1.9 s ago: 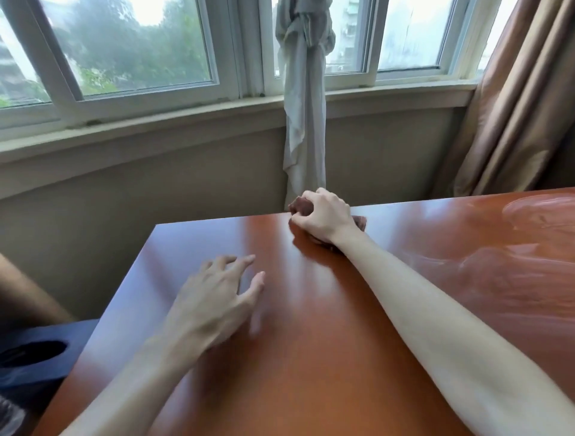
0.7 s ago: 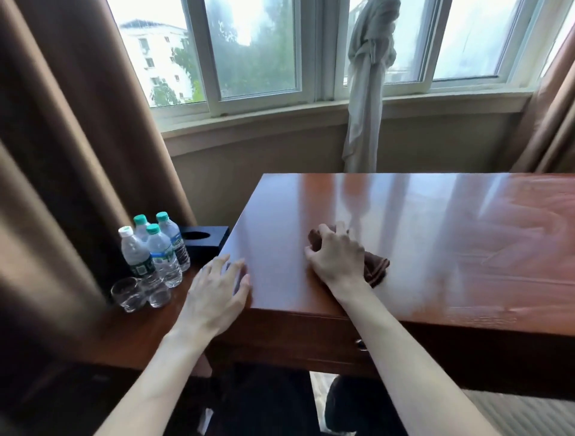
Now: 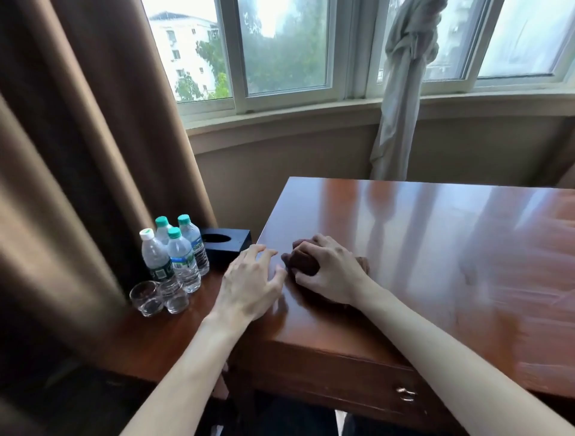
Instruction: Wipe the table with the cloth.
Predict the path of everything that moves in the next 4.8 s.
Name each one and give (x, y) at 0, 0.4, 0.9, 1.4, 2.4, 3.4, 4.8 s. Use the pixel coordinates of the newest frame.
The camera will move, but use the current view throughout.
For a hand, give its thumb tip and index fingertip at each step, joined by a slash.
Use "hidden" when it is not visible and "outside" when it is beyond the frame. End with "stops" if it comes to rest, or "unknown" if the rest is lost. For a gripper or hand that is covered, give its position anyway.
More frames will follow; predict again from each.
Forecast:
brown cloth: (307, 263) (343, 201) (330, 202) (332, 198) (240, 289) (470, 314) (334, 339)
left hand: (280, 266)/(276, 252) (303, 227)/(301, 217) (304, 228)/(301, 215) (302, 229)/(299, 214) (220, 277)/(233, 274) (391, 330)/(387, 300) (327, 361)/(325, 305)
right hand: (298, 273)/(298, 259) (334, 203)/(337, 199) (321, 206)/(321, 201) (322, 203)/(325, 199) (223, 299)/(225, 283) (447, 317)/(446, 299) (322, 349)/(322, 324)

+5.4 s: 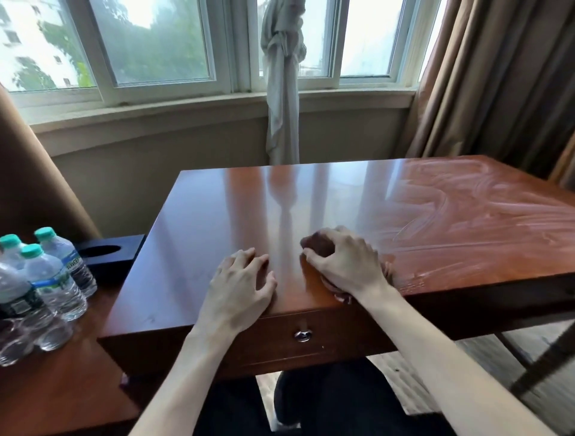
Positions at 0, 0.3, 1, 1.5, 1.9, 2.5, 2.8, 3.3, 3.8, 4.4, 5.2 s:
brown cloth: (323, 246) (324, 255) (325, 255) (332, 232) (315, 181) (309, 173) (315, 223) (308, 163) (308, 176) (310, 175) (312, 198)
left hand: (271, 270)/(266, 253) (271, 271)/(266, 252) (270, 271)/(266, 248) (281, 244)/(278, 243) (283, 196)/(277, 189) (284, 195)/(278, 187) (283, 201)/(277, 190) (282, 196)/(277, 188) (283, 197)/(278, 188) (282, 195)/(278, 187) (282, 200)/(277, 188)
right hand: (305, 251)/(314, 242) (308, 261)/(312, 249) (309, 259)/(313, 246) (317, 236)/(325, 228) (307, 183)/(313, 184) (301, 176)/(307, 176) (304, 223)/(309, 218) (302, 164)/(308, 166) (300, 180)/(308, 179) (302, 179)/(308, 180) (303, 201)/(309, 197)

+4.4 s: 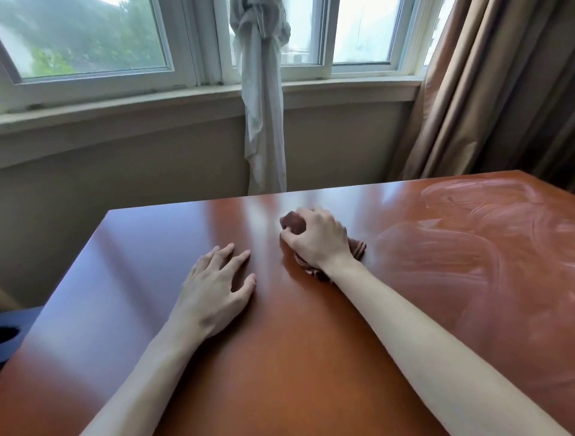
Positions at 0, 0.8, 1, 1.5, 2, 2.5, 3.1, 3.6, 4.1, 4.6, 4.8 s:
brown cloth: (297, 225) (301, 280) (302, 303) (290, 180) (304, 289) (299, 209) (307, 241) (311, 246) (303, 180) (337, 337) (324, 250)
right hand: (285, 231)/(296, 231) (286, 288)/(297, 276) (287, 311)/(295, 293) (282, 186)/(291, 187) (289, 299)/(300, 287) (288, 214)/(297, 213) (294, 248)/(306, 244) (297, 251)/(307, 248) (295, 186)/(306, 186) (316, 348)/(323, 325) (311, 255)/(319, 248)

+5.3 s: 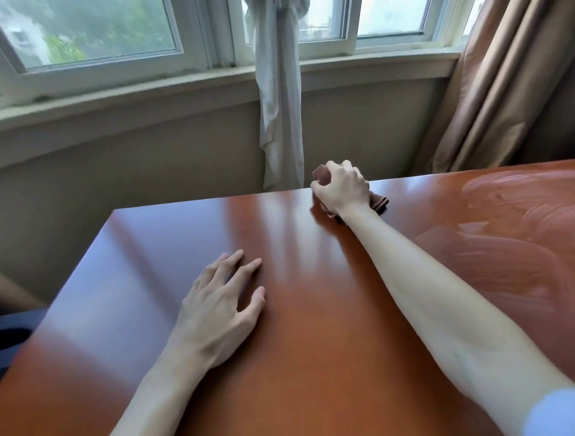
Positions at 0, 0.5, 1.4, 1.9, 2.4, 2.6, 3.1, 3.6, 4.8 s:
brown cloth: (325, 178) (330, 379) (237, 189) (306, 315) (321, 204) (314, 175) (326, 370) (318, 200) (317, 187)
right hand: (318, 184)/(329, 184) (300, 396)/(313, 362) (230, 198)/(238, 191) (287, 333)/(287, 304) (308, 214)/(315, 209) (305, 184)/(316, 184) (306, 387)/(311, 356) (308, 206)/(316, 205) (307, 194)/(316, 193)

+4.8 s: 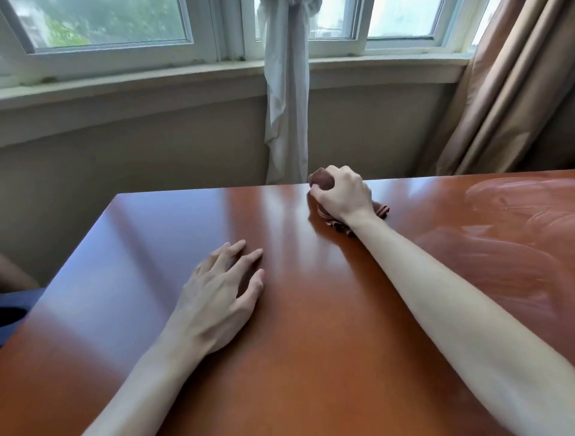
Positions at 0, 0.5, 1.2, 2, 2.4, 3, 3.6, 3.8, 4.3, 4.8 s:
brown cloth: (324, 181) (326, 260) (334, 170) outside outside (375, 425) outside outside outside outside
left hand: (257, 272)/(261, 246) (259, 277)/(260, 250) (262, 274)/(261, 247) outside outside outside outside outside outside outside
right hand: (314, 188)/(322, 187) (311, 267)/(324, 254) (324, 179)/(336, 178) outside/(383, 434) outside outside/(370, 409) outside/(149, 418) outside outside outside

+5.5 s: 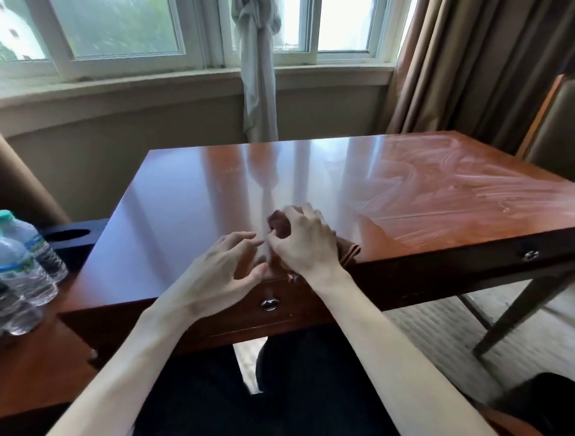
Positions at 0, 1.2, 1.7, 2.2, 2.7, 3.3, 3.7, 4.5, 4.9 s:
brown cloth: (283, 226) (243, 250) (305, 220) (340, 191) (326, 212) (319, 170) (307, 129) (310, 178) (305, 131)
left hand: (264, 264)/(265, 237) (243, 287)/(240, 250) (254, 247)/(253, 234) (286, 237)/(278, 217) (289, 236)/(282, 217) (286, 173)/(278, 168) (279, 161)/(273, 152) (278, 169)/(271, 158) (279, 163)/(273, 156)
right hand: (270, 232)/(281, 222) (230, 252)/(240, 238) (291, 226)/(298, 215) (328, 195)/(338, 189) (315, 217)/(325, 214) (310, 172)/(317, 173) (302, 133)/(308, 136) (301, 179)/(308, 179) (299, 135)/(306, 137)

